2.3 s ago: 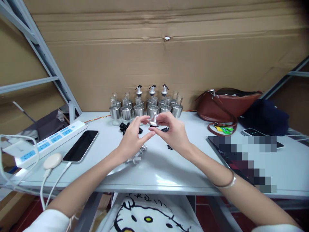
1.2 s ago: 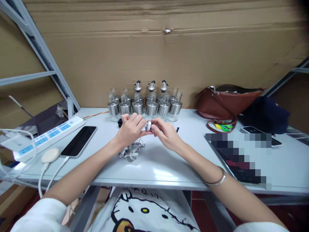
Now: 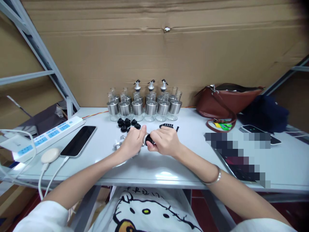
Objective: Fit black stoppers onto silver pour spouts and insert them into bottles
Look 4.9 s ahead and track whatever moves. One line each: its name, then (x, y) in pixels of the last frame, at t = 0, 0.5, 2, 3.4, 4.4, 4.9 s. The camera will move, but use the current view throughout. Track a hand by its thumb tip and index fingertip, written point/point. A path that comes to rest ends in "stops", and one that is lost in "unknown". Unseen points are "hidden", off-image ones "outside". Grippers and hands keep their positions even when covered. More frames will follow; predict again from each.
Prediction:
silver pour spout: (144, 139) (142, 138) (146, 127) (108, 104) (109, 107) (116, 111)
black stopper: (150, 139) hidden (151, 129) (152, 126) (136, 125) (137, 126)
left hand: (148, 124)/(140, 142) (140, 129)/(136, 138) (148, 124)/(135, 130) (108, 105)/(106, 106) (111, 108)/(109, 109) (119, 110)/(117, 111)
right hand: (145, 140)/(156, 143) (143, 135)/(148, 147) (149, 122)/(153, 134) (153, 128)/(152, 126) (138, 124)/(136, 124) (139, 124)/(137, 126)

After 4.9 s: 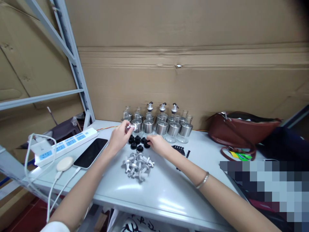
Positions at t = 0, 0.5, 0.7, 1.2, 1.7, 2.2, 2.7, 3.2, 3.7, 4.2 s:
silver pour spout: (131, 128) (149, 135) (156, 142) (150, 159) hidden hidden hidden hidden hidden hidden
glass bottle with steel sleeve: (149, 118) (149, 118) (149, 118) (149, 118) (149, 118) (149, 118) (149, 118) (157, 128) (176, 153) (179, 172)
silver pour spout: (150, 107) (150, 107) (150, 107) (150, 107) (150, 107) (150, 107) (150, 106) (159, 111) (182, 124) (172, 134)
black spout lever: (150, 103) (150, 103) (150, 103) (150, 103) (150, 103) (150, 103) (151, 101) (159, 106) (181, 117) (169, 127)
left hand: (133, 127)/(131, 127) (147, 135)/(147, 135) (156, 141)/(156, 142) (151, 170)/(155, 144) (149, 174)/(154, 158) (148, 109)/(148, 99) (151, 105)/(151, 103) unknown
right hand: (150, 142)/(147, 144) (153, 143)/(150, 131) (157, 149)/(155, 142) (153, 161)/(151, 148) (151, 171)/(145, 148) (157, 153)/(153, 138) (158, 150)/(154, 139) (177, 134)/(174, 129) (165, 157)/(164, 136) unknown

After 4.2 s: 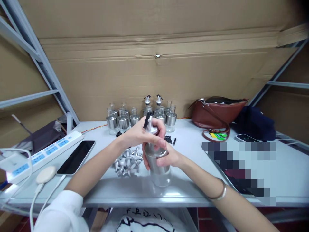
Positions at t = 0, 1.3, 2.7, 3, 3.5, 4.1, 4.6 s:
glass bottle with steel sleeve: (159, 162) (154, 146) (136, 118) (136, 117) (135, 116) stops
silver pour spout: (152, 126) (144, 114) (130, 100) (135, 101) (134, 101) (164, 157) (141, 134)
black spout lever: (147, 121) (139, 109) (127, 97) (132, 98) (131, 97) (171, 153) (169, 145)
left hand: (168, 146)/(159, 139) (161, 105)/(153, 118) (138, 93)/(134, 100) (140, 98)/(138, 102) (143, 99)/(140, 102) (162, 158)/(151, 159) (146, 148)/(137, 143)

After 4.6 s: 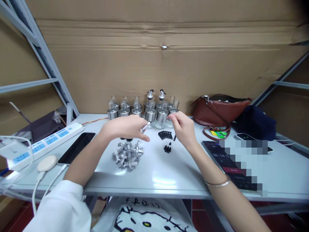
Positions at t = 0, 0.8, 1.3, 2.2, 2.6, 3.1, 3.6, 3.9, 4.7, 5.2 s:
silver pour spout: (144, 128) (145, 127) (144, 126) (145, 127) (145, 129) (146, 130) (146, 130) (146, 130) (150, 133) (157, 129)
black spout lever: (171, 140) (169, 134) (170, 134) hidden hidden hidden hidden hidden hidden hidden
left hand: (149, 142)/(140, 136) (147, 140)/(139, 135) (147, 140)/(139, 135) (148, 141)/(140, 135) (148, 141)/(140, 135) (148, 142)/(141, 136) (148, 143)/(141, 136) (149, 143)/(141, 136) (153, 143)/(148, 140) (156, 134)/(154, 132)
right hand: (171, 117)/(167, 123) (169, 133)/(168, 135) (174, 131)/(172, 133) (173, 140)/(172, 141) (174, 144)/(170, 144) (172, 146)/(171, 146) (162, 138)/(169, 146) (161, 140)/(168, 146) (153, 131)/(156, 138) (161, 122)/(164, 133)

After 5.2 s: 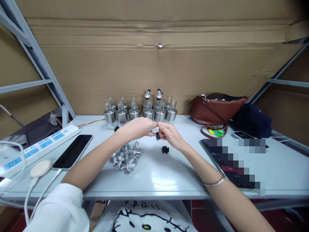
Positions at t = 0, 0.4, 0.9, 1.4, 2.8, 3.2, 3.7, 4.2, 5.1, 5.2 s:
silver pour spout: (154, 130) (157, 128) (156, 128) (147, 122) (146, 126) (145, 126) (145, 127) (146, 135) (147, 136) (146, 139)
small black spout cap: hidden hidden hidden (160, 124) (164, 144) (164, 146) (164, 147) hidden hidden hidden
left hand: (154, 135)/(151, 133) (164, 136)/(158, 136) (164, 137)/(157, 138) (155, 131)/(145, 130) (151, 135)/(142, 132) (151, 135)/(142, 132) (151, 136)/(142, 133) (149, 139)/(145, 135) (142, 135)/(145, 134) (142, 137)/(143, 138)
right hand: (158, 122)/(161, 133) (162, 120)/(161, 133) (163, 122)/(162, 135) (162, 123)/(162, 127) (167, 145)/(167, 148) (168, 146)/(166, 149) (171, 145)/(162, 149) (161, 135)/(158, 139) (145, 138)/(151, 143) (144, 140)/(151, 147)

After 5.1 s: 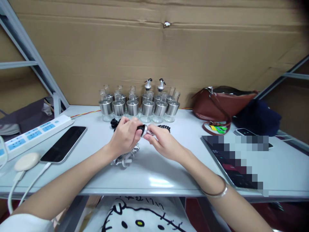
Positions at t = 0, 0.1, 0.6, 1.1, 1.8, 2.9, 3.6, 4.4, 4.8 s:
silver pour spout: (145, 131) (144, 134) (141, 128) (143, 128) (157, 117) (143, 131) (140, 144) stops
black stopper: (141, 130) (140, 132) (138, 128) (139, 127) (121, 110) (124, 125) (125, 125) hidden hidden
left hand: (140, 130)/(143, 128) (140, 132)/(141, 133) (138, 118)/(134, 132) (140, 120)/(133, 132) (120, 113)/(124, 110) (124, 125)/(127, 123) (122, 123)/(129, 125) (147, 87)/(145, 70) (150, 91)/(149, 82)
right hand: (144, 133)/(149, 139) (142, 136)/(150, 143) (143, 133)/(143, 131) (145, 132)/(143, 130) (162, 119)/(158, 124) (146, 132)/(144, 131) (146, 146)/(143, 149) (152, 129)/(147, 121) (151, 127)/(147, 118)

